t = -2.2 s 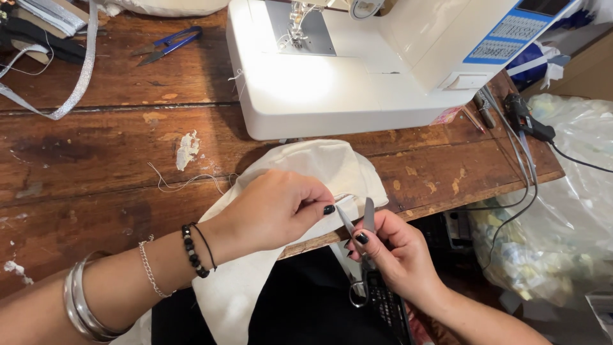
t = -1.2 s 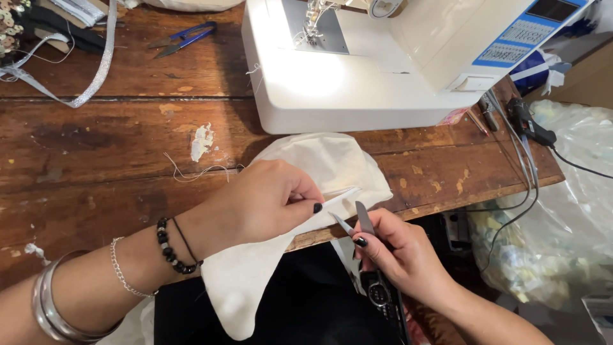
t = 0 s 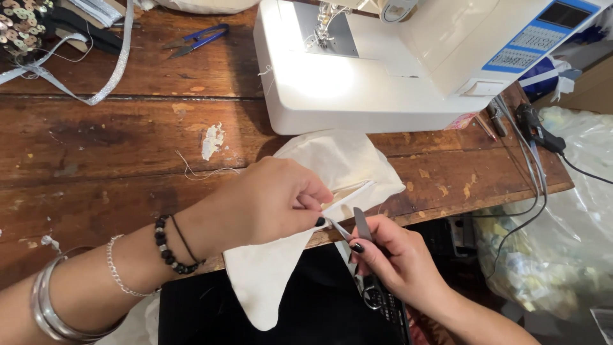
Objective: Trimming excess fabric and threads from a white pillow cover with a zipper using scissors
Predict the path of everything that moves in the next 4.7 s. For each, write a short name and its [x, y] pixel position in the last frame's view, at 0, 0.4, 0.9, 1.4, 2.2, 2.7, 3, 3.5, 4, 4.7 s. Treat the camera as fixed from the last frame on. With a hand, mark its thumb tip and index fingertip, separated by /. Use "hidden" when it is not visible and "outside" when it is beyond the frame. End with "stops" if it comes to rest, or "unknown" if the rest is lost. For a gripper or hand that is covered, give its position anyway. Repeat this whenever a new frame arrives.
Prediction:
silver scissors: [362, 247] [358, 246] [415, 219] [355, 253] [355, 251] [355, 250] [355, 249] [357, 245] stops
left hand: [312, 212]/[324, 218] [304, 210]/[336, 210] [310, 210]/[330, 208] [293, 222]/[325, 220] [297, 225]/[318, 229] [298, 224]/[319, 228] [303, 225]/[328, 216] [307, 221]/[334, 204] stops
right hand: [357, 243]/[354, 242] [353, 240]/[352, 242] [413, 214]/[409, 212] [348, 250]/[348, 253] [349, 250]/[352, 255] [349, 249]/[352, 254] [348, 247]/[349, 251] [351, 243]/[350, 242] [355, 247]/[356, 250] [353, 244]/[353, 247]

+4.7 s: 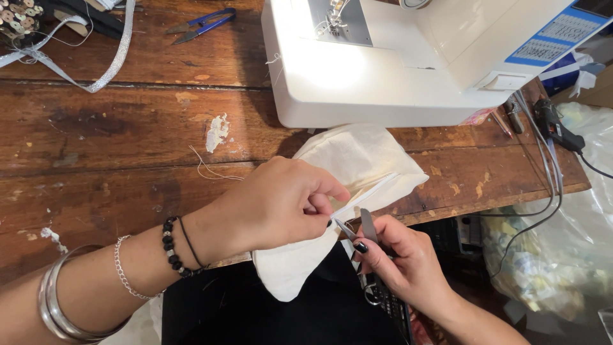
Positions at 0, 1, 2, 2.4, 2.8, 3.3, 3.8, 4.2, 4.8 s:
white zippered pillow cover: [350, 184] [381, 188] [417, 205] [412, 222] [378, 227] [367, 218] [386, 199] [377, 198] [377, 198]
silver scissors: [368, 244] [436, 221] [425, 305] [460, 295] [431, 299] [396, 275] [388, 247] [384, 245] [382, 246]
left hand: [318, 220]/[346, 201] [353, 204]/[374, 184] [358, 250]/[393, 230] [351, 236]/[353, 230] [329, 240]/[317, 245] [339, 237]/[335, 237] [345, 212]/[336, 220] [347, 219]/[356, 225] [346, 218]/[352, 225]
right hand: [361, 243]/[361, 246] [420, 231]/[422, 218] [384, 288]/[378, 282] [493, 320]/[421, 277] [472, 266]/[421, 294] [391, 267]/[393, 271] [386, 247]/[389, 250] [380, 245]/[384, 250] [381, 247]/[383, 251]

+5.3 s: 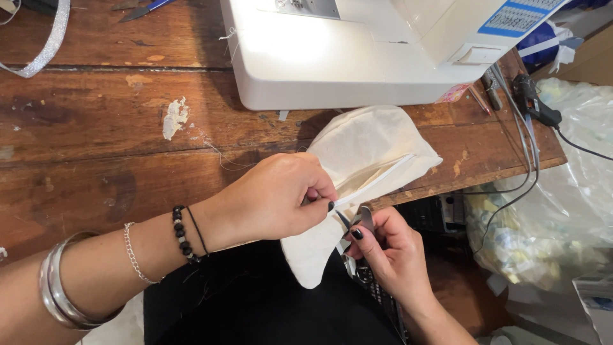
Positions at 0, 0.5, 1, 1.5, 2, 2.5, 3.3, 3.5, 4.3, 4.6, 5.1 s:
white zippered pillow cover: [349, 179] [349, 179] [349, 177] [351, 179] [327, 184] [320, 183] [319, 189] stops
silver scissors: [359, 228] [363, 229] [462, 226] [412, 204] [383, 189] [385, 188] [379, 299] [411, 290] [378, 297] [369, 285] [360, 244]
left hand: [321, 203]/[330, 209] [322, 203]/[330, 208] [323, 194]/[330, 203] [324, 221]/[325, 210] [285, 210]/[280, 215] [256, 195]/[278, 210] [242, 265]/[253, 248] [228, 278]/[240, 262] [225, 266]/[237, 258] [229, 279]/[247, 268] [230, 282]/[253, 271]
right hand: [358, 230]/[361, 235] [362, 226]/[365, 230] [472, 220]/[472, 221] [373, 217]/[390, 184] [353, 195]/[358, 191] [362, 191]/[359, 182] outside [384, 334]/[372, 330] [400, 325]/[396, 317] [403, 323]/[394, 314] [376, 276]/[396, 265]

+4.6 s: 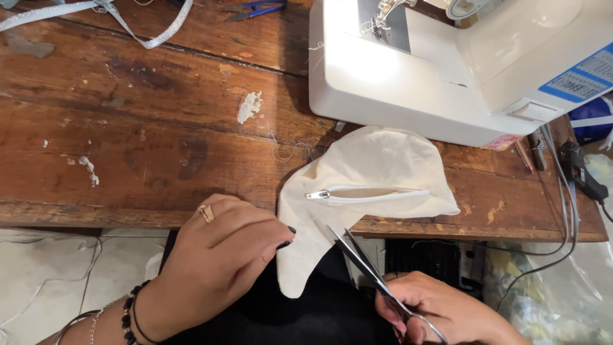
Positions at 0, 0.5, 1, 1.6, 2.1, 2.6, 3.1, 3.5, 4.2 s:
white zippered pillow cover: [354, 194] [354, 194] [354, 194] [354, 194] [347, 184] [325, 170] [300, 172] [301, 174] [271, 176]
silver scissors: [385, 287] [380, 255] [438, 279] [507, 201] [493, 178] stops
left hand: [269, 238]/[285, 234] [270, 239]/[289, 239] [192, 252]/[204, 246] [303, 267]/[333, 260] [256, 266]/[280, 249] [232, 254]/[242, 244] [264, 202]/[270, 181] [272, 188]/[263, 182] [226, 184]/[216, 193]
right hand: [417, 322]/[403, 324] [392, 285]/[411, 283] [458, 302]/[465, 297] [528, 222]/[528, 205] [436, 206]/[419, 195] [410, 202]/[397, 180] [311, 191]/[309, 172] [308, 186]/[309, 180] [311, 193]/[303, 173]

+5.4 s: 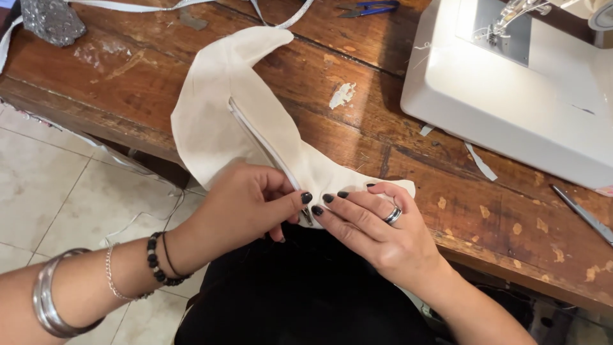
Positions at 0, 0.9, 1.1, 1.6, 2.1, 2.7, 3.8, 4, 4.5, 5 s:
white zippered pillow cover: [263, 144] [290, 148] [292, 149] [291, 148] [288, 145] [289, 138] [301, 142] [302, 140] [299, 141] [305, 150]
left hand: [306, 197]/[296, 217] [341, 201]/[326, 228] [341, 202]/[327, 229] [340, 202]/[322, 229] [336, 205]/[319, 231] [343, 195]/[335, 221] [345, 205]/[341, 216] [337, 201]/[332, 216] [338, 203]/[330, 219] [311, 184]/[307, 196]
right hand: [342, 225]/[323, 214] [367, 222]/[354, 219] [381, 224]/[357, 225] [353, 230]/[349, 227] [353, 229]/[348, 222] [358, 220]/[360, 213] [348, 229]/[368, 209] [349, 227]/[358, 217] [355, 231]/[360, 216] [356, 230]/[358, 232]

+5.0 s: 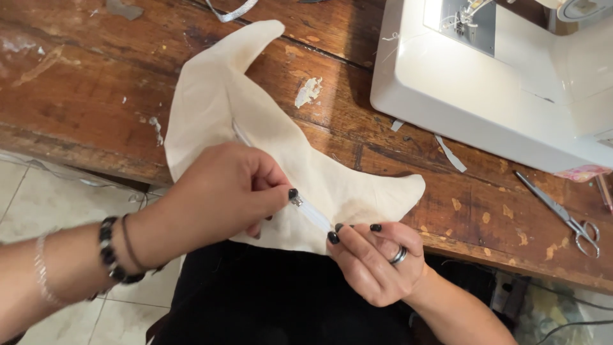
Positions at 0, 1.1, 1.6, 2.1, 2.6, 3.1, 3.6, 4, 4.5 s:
white zippered pillow cover: [273, 158] [284, 155] [288, 178] [298, 175] [292, 175] [292, 173] [293, 175] [297, 175] [289, 171]
left hand: [283, 195]/[279, 210] [275, 163]/[276, 141] [312, 212]/[276, 250] [335, 213]/[313, 238] [330, 218]/[322, 233] [342, 203]/[319, 241] [332, 206]/[314, 244] [336, 202]/[315, 248] [325, 202]/[314, 238]
right hand: [334, 242]/[337, 243] [347, 250]/[332, 244] [361, 246]/[360, 245] [388, 233]/[387, 232] [356, 206]/[358, 203] [358, 223]/[359, 215] [358, 211]/[366, 205] [364, 221]/[368, 217] [352, 209]/[351, 208]

